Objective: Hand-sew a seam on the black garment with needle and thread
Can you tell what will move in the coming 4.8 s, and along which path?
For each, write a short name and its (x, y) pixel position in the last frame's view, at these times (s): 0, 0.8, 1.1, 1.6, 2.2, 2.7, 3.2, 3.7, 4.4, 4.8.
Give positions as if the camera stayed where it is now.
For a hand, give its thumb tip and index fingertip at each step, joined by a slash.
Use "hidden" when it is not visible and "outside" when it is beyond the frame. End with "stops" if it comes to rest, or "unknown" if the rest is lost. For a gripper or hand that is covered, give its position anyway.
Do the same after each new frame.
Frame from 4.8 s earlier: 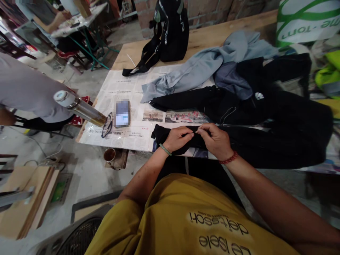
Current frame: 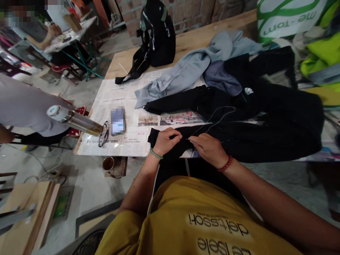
black jacket: (251, 112) (250, 112) (250, 113) (251, 112) (255, 111) (257, 110) (260, 111) (257, 109) (255, 109) (258, 108)
sewing needle with thread: (188, 139) (188, 139) (188, 137) (189, 137) (187, 133) (187, 129) (189, 126) (190, 125) (191, 117) (201, 97)
left hand: (181, 136)/(182, 137) (182, 136)/(184, 137) (187, 139)/(188, 140) (187, 138)/(189, 135) (187, 138)/(192, 137) (187, 138)/(192, 137) (186, 135)/(189, 135) (187, 135)/(190, 136) (188, 136)/(189, 139) (188, 137)/(189, 139)
right hand: (192, 141)/(188, 140) (191, 141)/(191, 142) (192, 139)/(191, 142) (192, 139)/(190, 137) (192, 138)/(192, 143) (191, 129)/(189, 132) (192, 124)/(189, 128) (191, 125)/(191, 128) (193, 114)/(193, 115) (201, 100)/(200, 99)

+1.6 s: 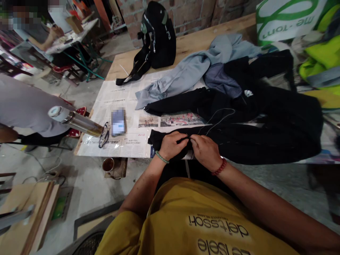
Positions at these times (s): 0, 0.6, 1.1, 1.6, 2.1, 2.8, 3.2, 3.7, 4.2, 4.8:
black jacket: (251, 115) (254, 114) (257, 112) (259, 113) (256, 111) (255, 111) (258, 110) (258, 102) (255, 113) (254, 112)
sewing needle with thread: (189, 138) (188, 135) (187, 130) (190, 128) (190, 127) (191, 119) (201, 99) (198, 96) (241, 50) (271, 16)
right hand: (192, 141)/(190, 139) (192, 140)/(192, 144) (191, 130)/(190, 134) (192, 125)/(189, 129) (191, 127)/(191, 129) (194, 116)/(193, 117) (202, 102)/(201, 101) (205, 102)/(196, 103) (248, 50)/(243, 52) (280, 20)/(278, 15)

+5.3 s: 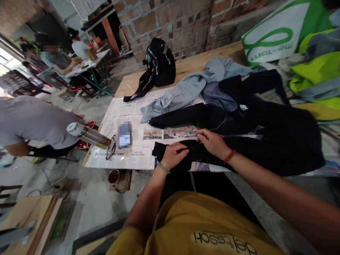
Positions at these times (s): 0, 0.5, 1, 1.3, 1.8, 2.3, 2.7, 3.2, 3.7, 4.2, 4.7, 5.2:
sewing needle with thread: (197, 134) (207, 128) (212, 132) (213, 132) (219, 131) (219, 130) (214, 127) (192, 141) (192, 144) (190, 142) stops
left hand: (188, 150)/(189, 150) (179, 145)/(180, 146) (175, 152)/(175, 151) (171, 140)/(174, 139) (192, 156)/(193, 153) (189, 146)/(190, 145) stops
right hand: (198, 135)/(195, 136) (211, 129)/(207, 128) (214, 133)/(211, 134) (215, 134)/(212, 134) (221, 133)/(217, 131) (222, 132)/(218, 130) (217, 129)/(212, 127) (198, 140)/(192, 140) (199, 143)/(193, 145) (190, 140)/(188, 143) (186, 137)/(189, 139) (185, 137)/(193, 142)

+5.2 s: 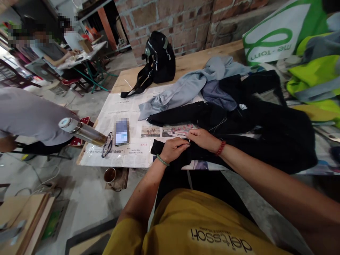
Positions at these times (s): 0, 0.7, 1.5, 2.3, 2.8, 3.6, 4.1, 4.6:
sewing needle with thread: (189, 140) (201, 135) (190, 139) (195, 128) (201, 114) (258, 71) hidden hidden
right hand: (185, 135)/(194, 140) (202, 136)/(202, 136) (191, 140)/(189, 140) (195, 130)/(194, 130) (206, 110)/(206, 111) (266, 71)/(258, 72) unknown

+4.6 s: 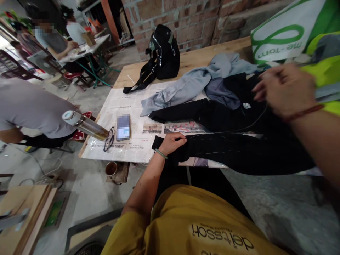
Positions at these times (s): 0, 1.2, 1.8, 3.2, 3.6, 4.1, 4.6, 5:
sewing needle with thread: hidden (206, 135) (193, 142) (193, 142) (192, 144) (205, 134) (186, 134) (191, 130)

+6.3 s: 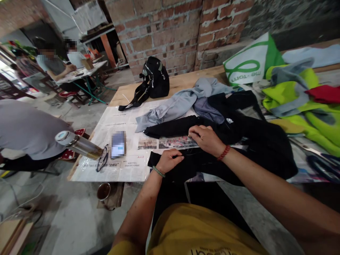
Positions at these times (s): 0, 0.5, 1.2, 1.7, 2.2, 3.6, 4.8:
sewing needle with thread: (189, 133) (192, 124) (221, 95) (238, 79) (194, 128) (204, 141) (183, 140)
left hand: (184, 157)/(183, 159) (184, 157)/(183, 159) (183, 157)/(183, 159) (183, 157)/(183, 159) (183, 157)/(183, 158) (162, 158)/(169, 152) (177, 160)/(179, 159)
right hand: (191, 133)/(190, 135) (193, 125)/(194, 125) (223, 99)/(219, 96) (241, 82)/(240, 79) (197, 128)/(195, 128) (207, 142)/(203, 141) (186, 141)/(182, 141)

